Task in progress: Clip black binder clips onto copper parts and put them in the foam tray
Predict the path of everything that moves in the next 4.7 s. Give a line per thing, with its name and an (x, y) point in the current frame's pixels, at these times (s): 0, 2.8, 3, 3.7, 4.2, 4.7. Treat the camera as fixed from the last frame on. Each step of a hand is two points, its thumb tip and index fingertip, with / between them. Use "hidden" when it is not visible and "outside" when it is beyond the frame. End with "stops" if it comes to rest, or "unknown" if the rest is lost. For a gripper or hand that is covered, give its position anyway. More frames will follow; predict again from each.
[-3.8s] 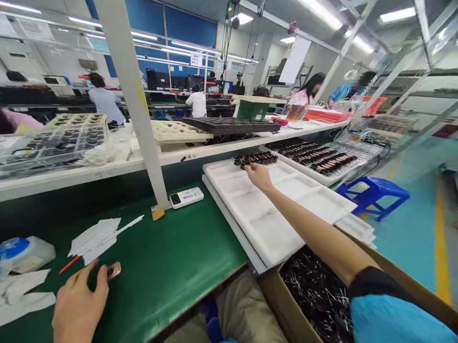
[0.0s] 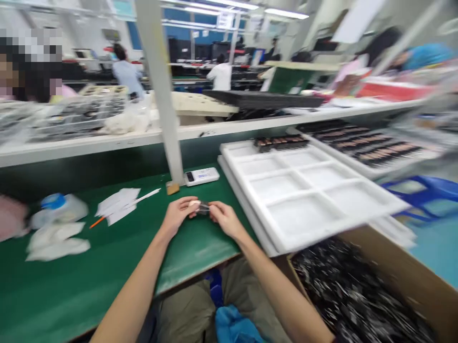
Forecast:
copper part: (195, 205) (187, 204) (184, 202) (191, 203) (187, 207) (247, 168)
black binder clip: (203, 209) (184, 213) (181, 211) (182, 206) (178, 208) (242, 161)
black binder clip: hidden (200, 212) (201, 192) (198, 199) (195, 204) (253, 173)
left hand: (198, 206)/(195, 200) (188, 204)/(190, 198) (189, 201)/(189, 197) (195, 203)/(194, 195) (193, 206)/(194, 198) (183, 193)/(185, 197)
right hand: (206, 210)/(203, 209) (181, 247)/(169, 229) (207, 187)/(208, 190) (202, 188)/(203, 193) (201, 199)/(203, 201) (253, 176)/(250, 179)

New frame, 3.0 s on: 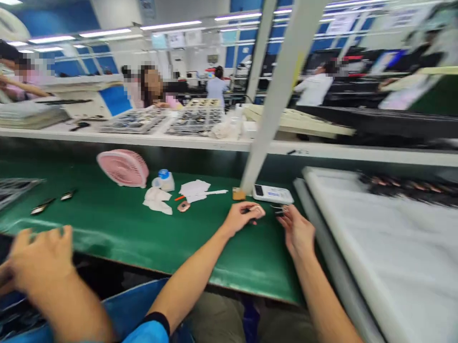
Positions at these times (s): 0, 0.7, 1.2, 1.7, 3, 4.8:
copper part: (258, 212) (263, 215) (260, 218) (371, 209) hidden hidden
copper part: (184, 206) (184, 206) (184, 206) (184, 206) (192, 198) (264, 215)
black binder clip: (252, 219) (253, 214) (251, 215) (364, 196) hidden hidden
black binder clip: (278, 210) (273, 216) (270, 219) (383, 220) hidden hidden
left hand: (266, 214)/(262, 208) (270, 218)/(268, 209) (269, 220)/(269, 213) (259, 203)/(256, 207) (198, 198)/(198, 193) (270, 220)/(267, 212)
right hand: (290, 208)/(286, 211) (283, 207)/(279, 211) (281, 218)/(279, 220) (383, 224)/(371, 225) (30, 252)/(16, 239) (366, 299)/(346, 297)

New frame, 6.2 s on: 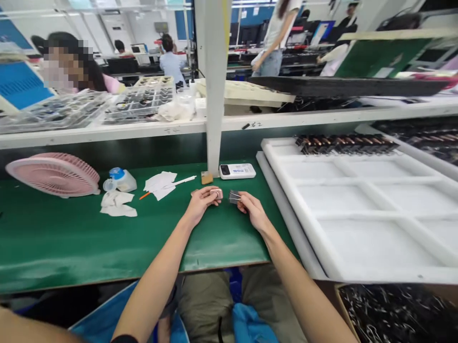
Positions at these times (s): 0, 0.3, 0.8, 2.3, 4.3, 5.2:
copper part: (216, 193) (219, 197) (221, 196) (228, 199) (231, 204) (226, 216)
black binder clip: (234, 197) (228, 199) (230, 199) (225, 208) (221, 206) (217, 211)
black binder clip: hidden hidden hidden hidden (339, 259) (236, 218)
left hand: (219, 194)/(219, 189) (223, 197)/(222, 191) (226, 198)/(222, 191) (238, 200)/(232, 190) (234, 205)/(233, 197) (230, 217)/(234, 211)
right hand: (241, 195)/(234, 197) (236, 198)/(229, 197) (232, 199)/(228, 192) (408, 340)/outside (325, 251)/(311, 262) (242, 217)/(234, 219)

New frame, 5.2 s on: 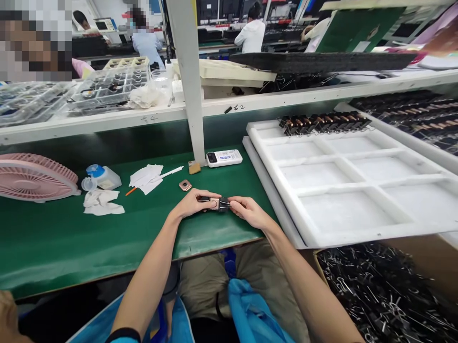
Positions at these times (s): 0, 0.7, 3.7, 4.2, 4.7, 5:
copper part: (214, 203) (251, 195) hidden hidden hidden hidden
copper part: (185, 185) (185, 185) (184, 187) (189, 184) (187, 182) (195, 186)
black binder clip: (205, 200) (237, 193) hidden hidden hidden hidden
black binder clip: (224, 204) (266, 200) hidden hidden hidden hidden
black binder clip: hidden hidden hidden (244, 207) (202, 186) (202, 184)
left hand: (218, 204)/(221, 198) (197, 230)/(206, 229) (191, 187)/(186, 182) (189, 181)/(187, 176) (187, 179)/(184, 175) (192, 182)/(194, 178)
right hand: (229, 202)/(223, 205) (270, 199)/(264, 195) unknown

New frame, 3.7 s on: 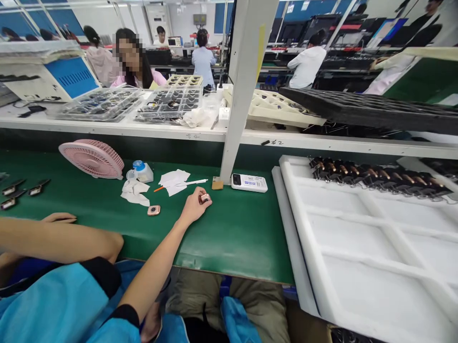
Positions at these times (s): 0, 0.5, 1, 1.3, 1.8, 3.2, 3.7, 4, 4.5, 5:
copper part: (205, 198) (212, 198) (210, 196) (216, 201) (217, 201) (225, 196) (213, 199) (212, 202) (212, 209) (218, 216)
black binder clip: hidden (260, 243) (222, 205) (223, 203) (223, 205) (210, 200) (206, 207) (207, 206) (206, 207) (209, 213)
left hand: (212, 201)/(208, 195) (212, 197)/(211, 190) (210, 194)/(209, 188) (215, 199)/(217, 195) (217, 202)/(218, 195) (214, 191)/(214, 186) (216, 200)/(216, 194) (217, 204)/(219, 196) (218, 209)/(220, 202) (221, 219)/(225, 214)

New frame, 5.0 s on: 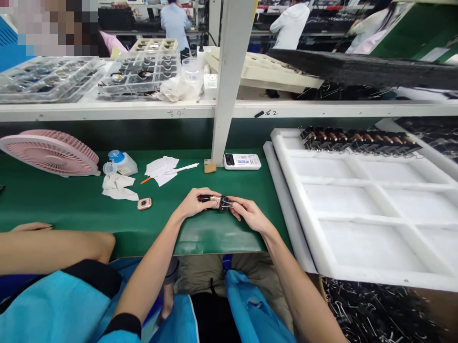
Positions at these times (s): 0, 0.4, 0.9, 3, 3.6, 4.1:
copper part: (215, 201) (215, 201) (322, 162) hidden hidden hidden
copper part: (145, 203) (145, 203) hidden (185, 218) (182, 218) (207, 190)
black binder clip: (205, 198) (204, 199) (311, 156) hidden hidden hidden
black binder clip: (225, 203) (223, 203) (332, 170) hidden hidden hidden
left hand: (218, 202)/(221, 197) (219, 203)/(221, 197) (161, 202)/(153, 194) (190, 221)/(192, 217) (187, 218)/(184, 210) (212, 193)/(209, 184)
right hand: (232, 202)/(222, 199) (229, 202)/(220, 199) (345, 175)/(330, 172) unknown

